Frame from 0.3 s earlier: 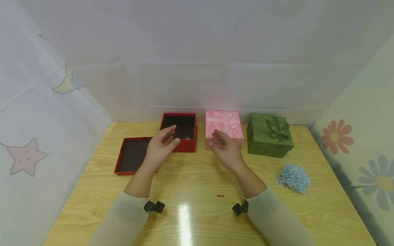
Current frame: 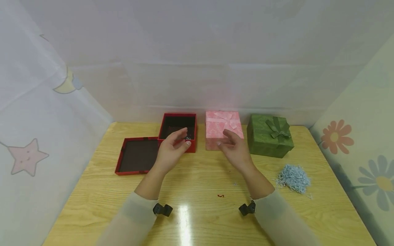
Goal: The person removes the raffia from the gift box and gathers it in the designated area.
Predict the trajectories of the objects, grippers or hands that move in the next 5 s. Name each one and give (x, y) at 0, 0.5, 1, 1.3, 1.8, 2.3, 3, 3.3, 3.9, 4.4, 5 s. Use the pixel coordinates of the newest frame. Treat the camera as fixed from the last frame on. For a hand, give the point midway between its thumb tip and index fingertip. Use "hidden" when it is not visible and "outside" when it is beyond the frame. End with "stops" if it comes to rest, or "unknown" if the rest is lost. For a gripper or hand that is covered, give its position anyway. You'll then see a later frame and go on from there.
pink gift box base: (222, 144) (222, 144) (222, 144) (222, 144) (224, 144) (224, 145) (224, 147) (222, 151) (221, 156) (221, 164) (220, 174)
pink lid with bow: (224, 125) (224, 125) (224, 125) (224, 125) (224, 126) (224, 126) (224, 128) (223, 130) (222, 136) (221, 143) (220, 151)
left hand: (184, 136) (197, 139) (201, 139) (203, 138) (205, 135) (203, 134) (203, 136) (202, 139) (201, 145) (199, 153) (198, 162)
right hand: (216, 136) (228, 136) (233, 136) (233, 136) (233, 136) (233, 134) (232, 137) (231, 141) (232, 146) (231, 154) (231, 164)

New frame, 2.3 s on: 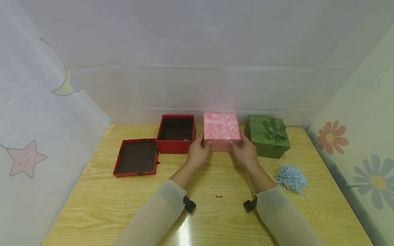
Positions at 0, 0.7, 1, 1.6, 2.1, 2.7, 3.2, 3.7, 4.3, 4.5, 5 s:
pink gift box base: (222, 146) (222, 148) (220, 151) (219, 157) (219, 164) (218, 174) (217, 182) (213, 188) (210, 186) (210, 185) (212, 182)
pink lid with bow: (222, 127) (221, 129) (221, 131) (220, 137) (219, 144) (218, 152) (216, 159) (212, 164) (209, 161) (209, 160) (210, 154)
left hand: (201, 135) (201, 137) (200, 140) (199, 146) (197, 153) (196, 162) (193, 171) (189, 178) (185, 175) (185, 173) (185, 168)
right hand: (231, 135) (230, 138) (229, 142) (229, 147) (229, 155) (229, 164) (228, 174) (225, 178) (222, 176) (222, 174) (225, 167)

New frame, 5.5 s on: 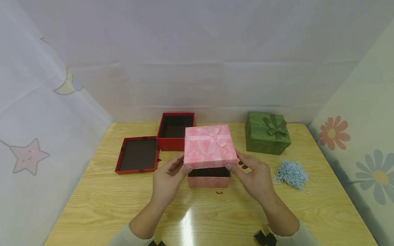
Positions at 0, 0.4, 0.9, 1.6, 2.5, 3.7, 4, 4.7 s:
pink lid with bow: (210, 146) (208, 144) (208, 151) (203, 149) (191, 151) (160, 158) (150, 161) (129, 172)
left hand: (183, 161) (181, 160) (180, 159) (177, 160) (166, 166) (135, 175) (124, 177) (102, 187)
right hand: (226, 159) (226, 158) (226, 158) (219, 165) (207, 163) (176, 168) (167, 171) (146, 183)

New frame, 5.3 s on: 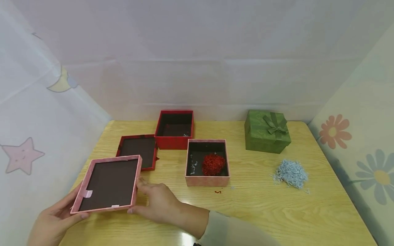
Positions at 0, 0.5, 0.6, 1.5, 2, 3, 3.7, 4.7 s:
pink lid with bow: (109, 184) (99, 193) stops
left hand: (81, 199) (71, 207) (70, 208) (70, 211) (71, 209) (81, 193) (114, 183) (162, 172)
right hand: (127, 194) (116, 202) (115, 203) (114, 207) (116, 204) (126, 199) (137, 191) (167, 176)

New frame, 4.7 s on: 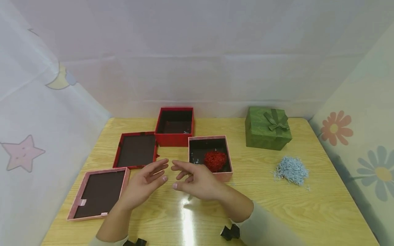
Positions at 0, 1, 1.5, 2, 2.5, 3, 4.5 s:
red raffia bunch: (215, 161) (215, 161) (215, 161) (205, 162) (204, 164) (205, 161) (243, 162)
left hand: (162, 169) (187, 163) stops
right hand: (167, 173) (195, 155) (195, 156) (198, 159) (200, 162) (197, 157) (238, 155)

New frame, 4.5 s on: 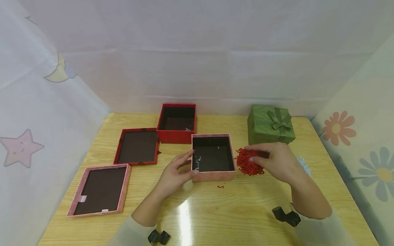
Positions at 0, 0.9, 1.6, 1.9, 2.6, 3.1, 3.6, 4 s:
pink gift box base: (213, 157) (213, 157) (213, 157) (213, 157) (221, 155) (222, 149) (223, 140) (223, 135)
red raffia bunch: (250, 162) (270, 185) (272, 189) stops
left hand: (191, 161) (191, 161) (191, 161) (192, 161) (199, 156) (202, 150) (203, 142) (203, 136)
right hand: (243, 154) (261, 177) (264, 181) (260, 177) (237, 163) (236, 155) (236, 145) (235, 138)

